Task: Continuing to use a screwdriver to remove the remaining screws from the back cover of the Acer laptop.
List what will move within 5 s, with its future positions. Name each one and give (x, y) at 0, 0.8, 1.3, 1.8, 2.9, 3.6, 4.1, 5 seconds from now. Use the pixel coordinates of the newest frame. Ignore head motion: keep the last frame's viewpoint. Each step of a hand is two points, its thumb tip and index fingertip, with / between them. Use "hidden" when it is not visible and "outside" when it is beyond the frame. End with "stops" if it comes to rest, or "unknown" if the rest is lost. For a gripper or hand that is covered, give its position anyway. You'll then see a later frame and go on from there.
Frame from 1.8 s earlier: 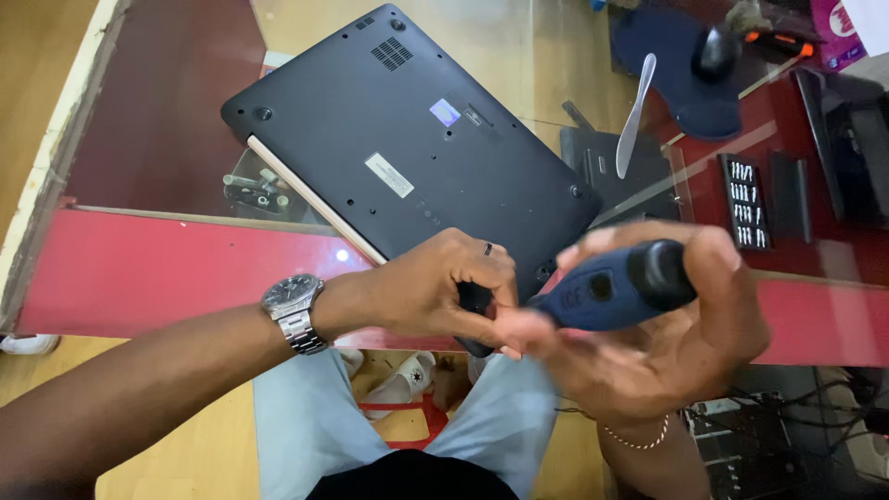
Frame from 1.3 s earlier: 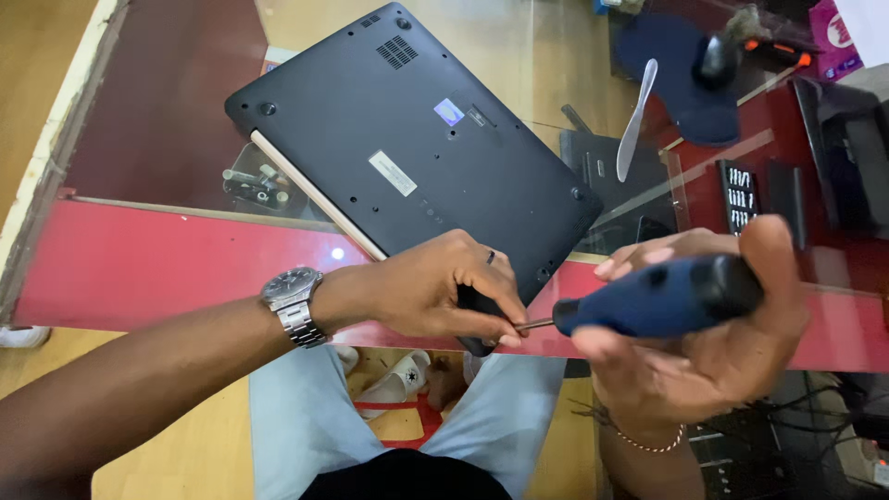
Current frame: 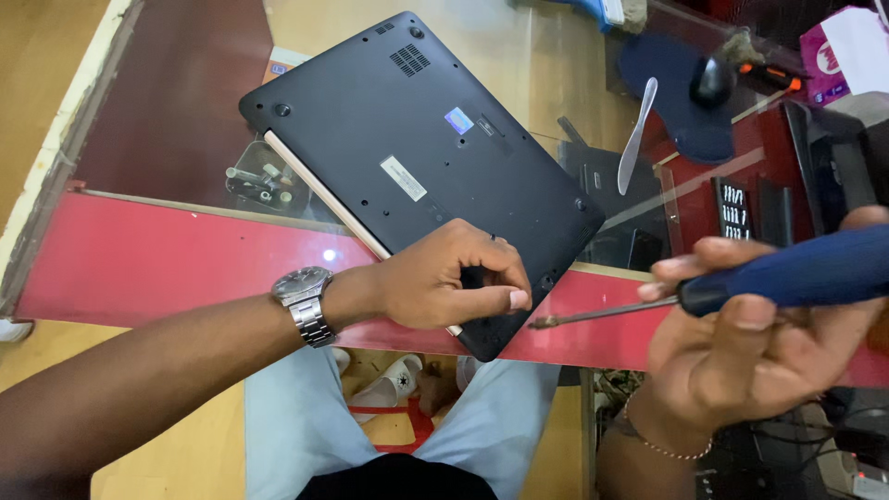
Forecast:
blue-handled screwdriver: (743, 286) (653, 297) (643, 305) (643, 307) (630, 318) (698, 303) (650, 307) (620, 328)
left hand: (526, 305)/(521, 318) (524, 343)/(535, 339) (514, 339)/(530, 341) (516, 341)/(529, 342) (513, 346)/(510, 345) (530, 342)/(553, 315) (524, 343)/(540, 343) (520, 358)/(514, 354)
right hand: (756, 298)/(861, 229) (636, 310)/(738, 248) (620, 323)/(732, 256) (617, 327)/(728, 261) (584, 337)/(696, 272) (687, 312)/(818, 251) (628, 322)/(745, 269) (554, 346)/(667, 285)

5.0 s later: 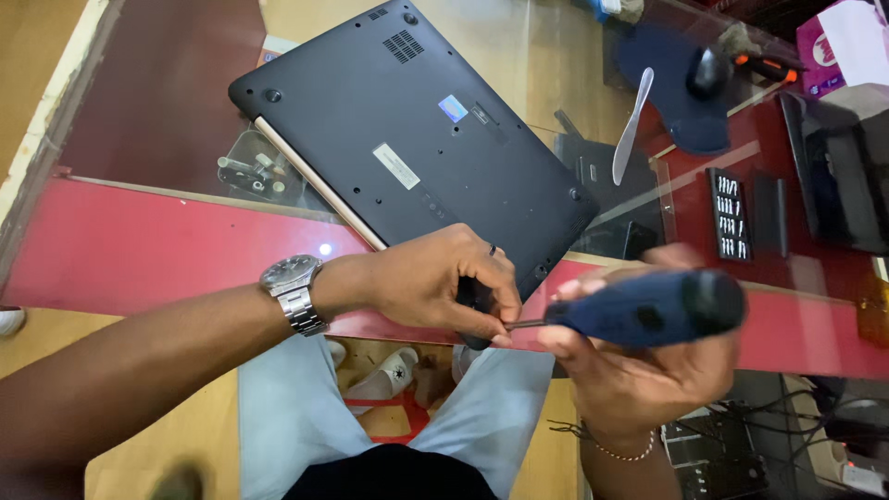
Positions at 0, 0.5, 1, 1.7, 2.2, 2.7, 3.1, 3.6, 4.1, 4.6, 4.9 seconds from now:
blue-handled screwdriver: (611, 312) (611, 299) (601, 286) (591, 287) (730, 270) (654, 295) (635, 305) (647, 304) (629, 292) (610, 320) (610, 299)
left hand: (511, 344)/(505, 341) (512, 344)/(524, 343) (517, 341)/(529, 343) (499, 371)/(505, 317) (508, 246)/(501, 260) (469, 217)/(456, 177) stops
right hand: (545, 331)/(658, 270) (579, 321)/(651, 212) (580, 322)/(635, 232) (528, 310)/(551, 283) (642, 285)/(657, 247) (577, 306)/(594, 277) (556, 321)/(616, 257) (546, 319)/(605, 251) (541, 313)/(573, 254) (522, 326)/(557, 284) (512, 327)/(527, 308)

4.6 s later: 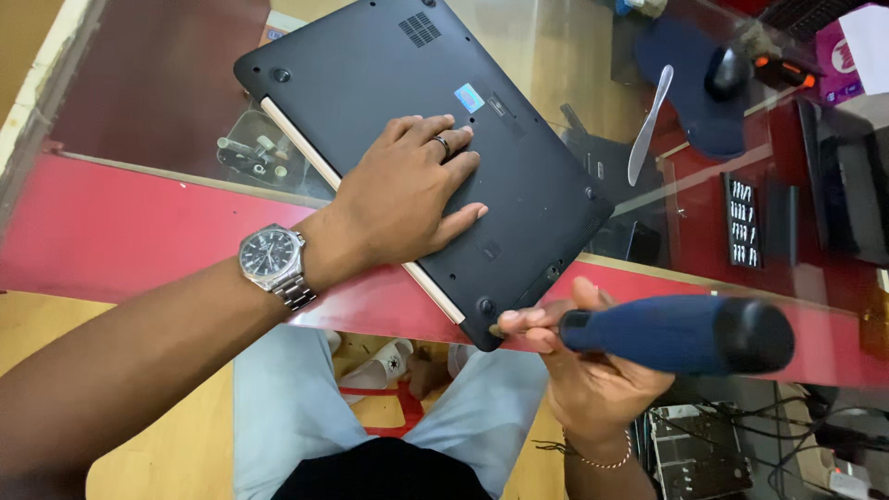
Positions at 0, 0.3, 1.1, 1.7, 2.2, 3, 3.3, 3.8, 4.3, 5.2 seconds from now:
blue-handled screwdriver: (632, 331) (633, 308) (644, 280) (663, 290) (647, 350) (678, 294) (672, 292) (658, 280) (618, 286) (617, 271)
left hand: (483, 221)/(469, 173) (482, 220)/(471, 171) (484, 222)/(471, 175) (483, 222)/(471, 174) (482, 222)/(467, 176) (481, 222)/(469, 174) (483, 221)/(470, 174) (482, 221)/(470, 175) (563, 271)/(619, 225) (670, 354)/(742, 222)
right hand: (539, 332)/(576, 289) (527, 332)/(543, 313) (562, 321)/(550, 302) (556, 321)/(563, 274) (528, 346)/(541, 316) (572, 318)/(566, 302) (566, 318)/(562, 297) (562, 315)/(558, 296) (541, 321)/(526, 301) (503, 348)/(525, 300)

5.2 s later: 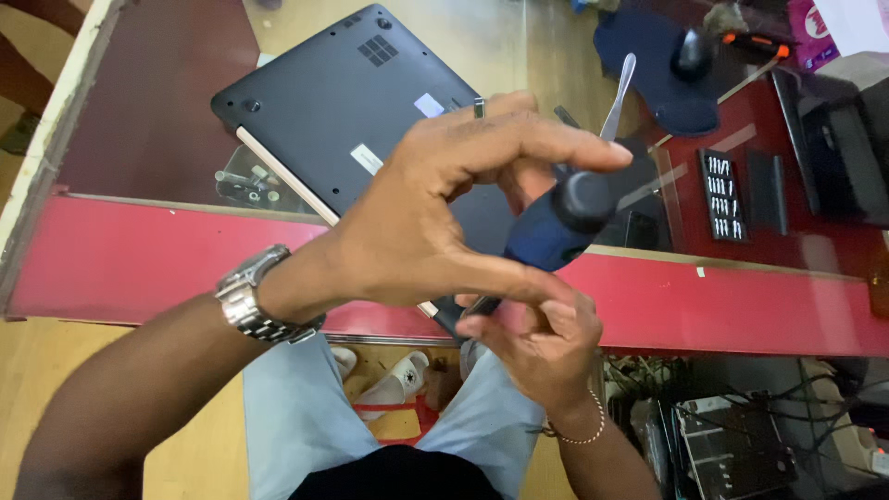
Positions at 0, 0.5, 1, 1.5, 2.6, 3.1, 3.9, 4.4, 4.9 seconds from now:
blue-handled screwdriver: (540, 240) (545, 255) (555, 243) (569, 236) (529, 263) (549, 262) (685, 169) (602, 243) (554, 266)
left hand: (578, 306)/(609, 174) (577, 335)/(624, 205) (545, 267)/(614, 161) (544, 293)/(577, 189) (445, 351)/(472, 290) (450, 348)/(456, 302) (450, 337)/(465, 332) (443, 343)/(470, 303) (446, 339)/(471, 302)
right hand: (459, 328)/(478, 283) (485, 305)/(536, 348) (494, 305)/(524, 340) (498, 303)/(511, 298) (486, 310)/(463, 276) (492, 305)/(481, 283) (643, 241)/(634, 223) (517, 297)/(517, 285) (493, 307)/(475, 302)

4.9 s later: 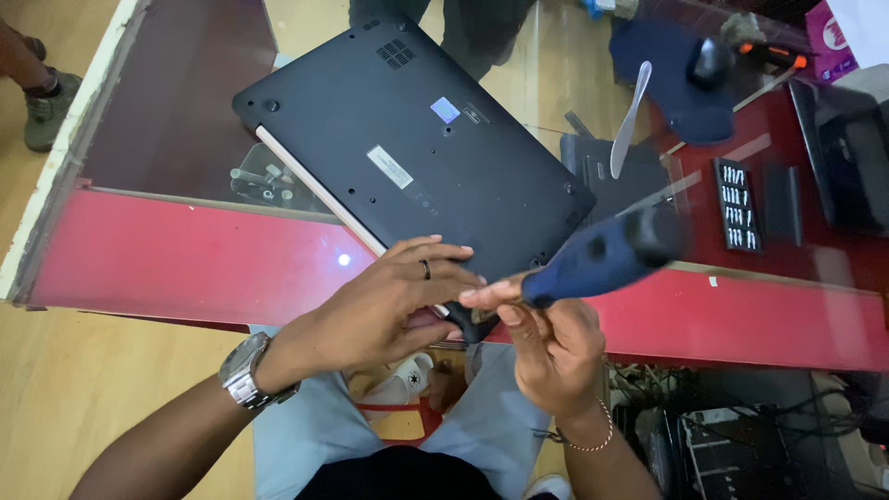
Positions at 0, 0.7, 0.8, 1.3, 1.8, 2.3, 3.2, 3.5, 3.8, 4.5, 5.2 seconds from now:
blue-handled screwdriver: (572, 272) (540, 272) (543, 265) (575, 267) (576, 253) (586, 274) (556, 253) (565, 281) (559, 253) (570, 255) (597, 248)
left hand: (461, 341)/(486, 305) (500, 342)/(508, 335) (496, 328)/(502, 330) (503, 331)/(509, 328) (507, 328)/(504, 326) (508, 326)/(485, 317) (502, 327)/(507, 327) (514, 337)/(475, 315) (497, 322)/(503, 321) (508, 326)/(501, 319) (519, 322)/(492, 313)
right hand: (510, 311)/(492, 306) (505, 305)/(525, 340) (511, 310)/(509, 280) (508, 306)/(538, 347) (514, 297)/(520, 269) (502, 303)/(520, 296) (519, 301)/(493, 278) (502, 313)/(502, 300) (515, 301)/(507, 258) (500, 314)/(520, 265) (523, 280)/(534, 273)

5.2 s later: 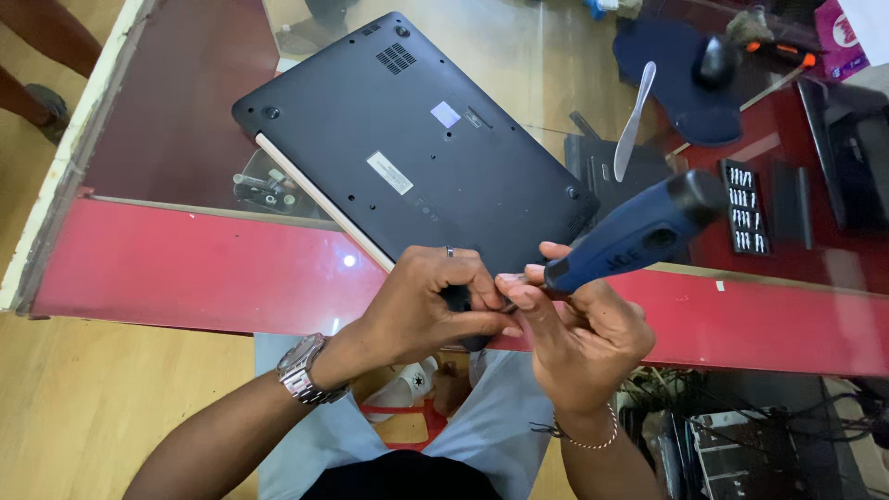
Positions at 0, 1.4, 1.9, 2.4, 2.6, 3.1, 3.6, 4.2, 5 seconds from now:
black laptop: (414, 175) (414, 175) (414, 175) (408, 221) (413, 220) (422, 246) (553, 4) outside outside
blue-handled screwdriver: (597, 256) (584, 211) (599, 222) (594, 225) (599, 218) (607, 230) (607, 230) hidden hidden
left hand: (519, 331)/(491, 321) (415, 411)/(369, 300) (344, 402)/(343, 387) (409, 368)/(420, 358) (407, 369)/(409, 362) (385, 414)/(387, 370) (371, 247)/(405, 228) (393, 95)/(436, 91) (387, 100)/(426, 95)
right hand: (522, 288)/(534, 280) (596, 239)/(598, 248) (613, 245)/(617, 245) (609, 245)/(612, 233) (608, 242)/(615, 240) (530, 260)/(526, 255) (630, 164)/(780, 66) (540, 197)/(662, 150) (621, 115)/(723, 75)

